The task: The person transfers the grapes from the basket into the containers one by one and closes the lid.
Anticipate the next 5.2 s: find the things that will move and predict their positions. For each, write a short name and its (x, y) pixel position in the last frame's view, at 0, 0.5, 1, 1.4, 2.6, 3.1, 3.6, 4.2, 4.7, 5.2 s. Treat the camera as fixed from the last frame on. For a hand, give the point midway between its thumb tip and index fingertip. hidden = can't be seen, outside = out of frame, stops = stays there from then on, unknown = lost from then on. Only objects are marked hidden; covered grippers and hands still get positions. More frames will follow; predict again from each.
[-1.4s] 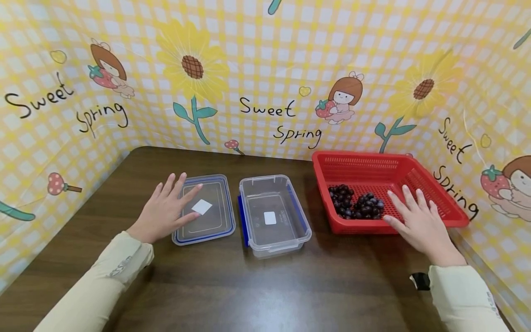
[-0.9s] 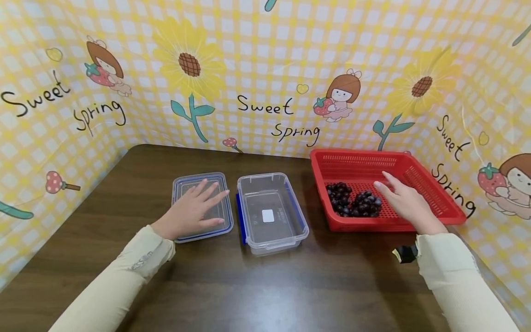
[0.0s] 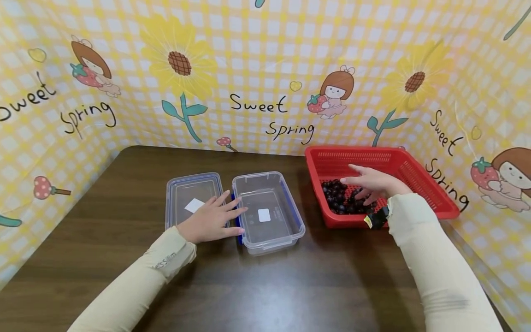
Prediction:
bunch of dark grapes: (334, 192) (334, 192) (334, 192) (334, 192) hidden hidden hidden (333, 195) (340, 178) (342, 165)
right hand: (335, 172) (328, 173) (327, 177) (324, 183) unknown

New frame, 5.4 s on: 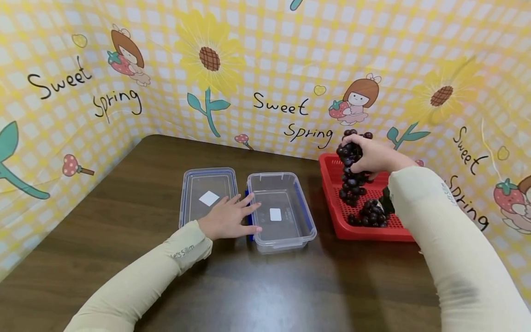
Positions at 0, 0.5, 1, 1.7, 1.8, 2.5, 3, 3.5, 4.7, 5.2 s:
bunch of dark grapes: (352, 167) (316, 170) (286, 180) (274, 204) (272, 207) (270, 210) (267, 212) stops
right hand: (336, 157) (301, 160) (272, 169) (261, 196) (259, 201) (256, 203) (253, 204) (254, 204) (354, 188) (369, 203)

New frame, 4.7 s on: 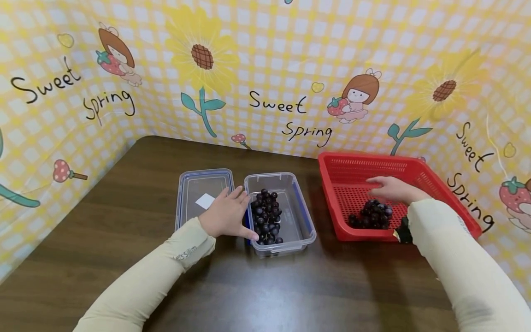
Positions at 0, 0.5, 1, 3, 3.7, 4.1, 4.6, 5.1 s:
bunch of dark grapes: (373, 216) (373, 216) (373, 216) hidden (380, 199) (386, 186) (374, 174) (359, 160)
right hand: (354, 188) (370, 203) (372, 200) unknown

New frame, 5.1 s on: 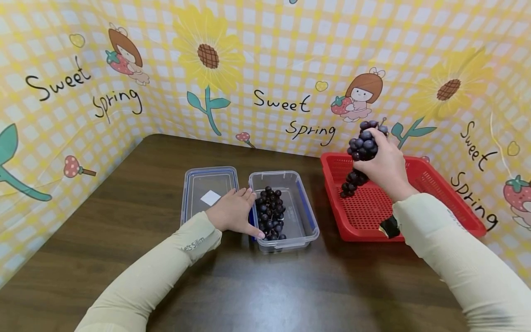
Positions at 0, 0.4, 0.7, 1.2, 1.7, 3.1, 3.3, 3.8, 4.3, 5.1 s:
bunch of dark grapes: (362, 157) (339, 157) (317, 164) (303, 186) (291, 203) (282, 204) (281, 204) (282, 205) (285, 207) (289, 203)
right hand: (350, 147) (326, 149) (307, 157) (291, 180) (281, 200) (270, 191) (270, 190) (271, 189) (274, 192) (246, 172)

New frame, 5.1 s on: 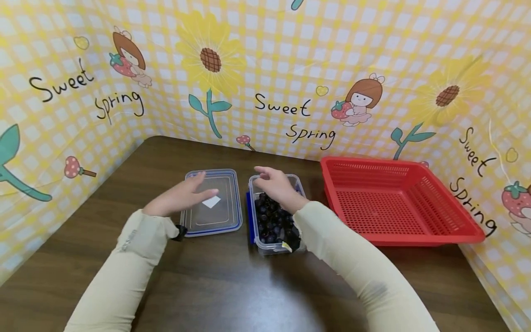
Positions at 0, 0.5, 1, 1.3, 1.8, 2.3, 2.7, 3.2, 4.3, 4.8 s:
clear plastic lid with blue rim: (211, 201) (211, 201) (211, 201) (211, 201) (211, 201) (211, 201) (210, 204) (207, 201) (234, 188) (266, 182)
left hand: (205, 180) (175, 173) (174, 180) (176, 184) (179, 193) (178, 193) (183, 198) (172, 202) (200, 189) (231, 184)
right hand: (246, 174) (226, 175) (217, 182) (220, 186) (223, 200) (222, 206) (222, 210) (220, 218) (255, 200) (289, 188)

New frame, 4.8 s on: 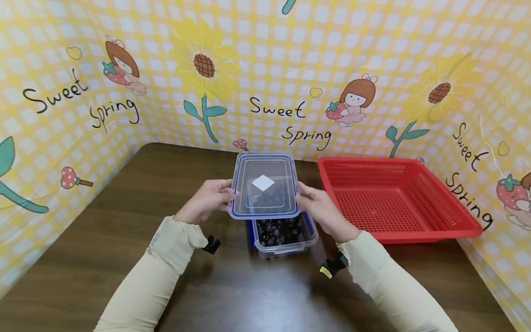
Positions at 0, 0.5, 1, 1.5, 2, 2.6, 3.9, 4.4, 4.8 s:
clear plastic lid with blue rim: (264, 184) (267, 195) (270, 195) (272, 181) (280, 187) (277, 170) (277, 194) (279, 199) (279, 201)
left hand: (230, 188) (225, 189) (225, 181) (231, 184) (234, 185) (235, 187) (241, 211) (245, 211) (247, 212)
right hand: (287, 190) (291, 181) (298, 180) (300, 184) (301, 184) (303, 176) (297, 196) (297, 200) (297, 202)

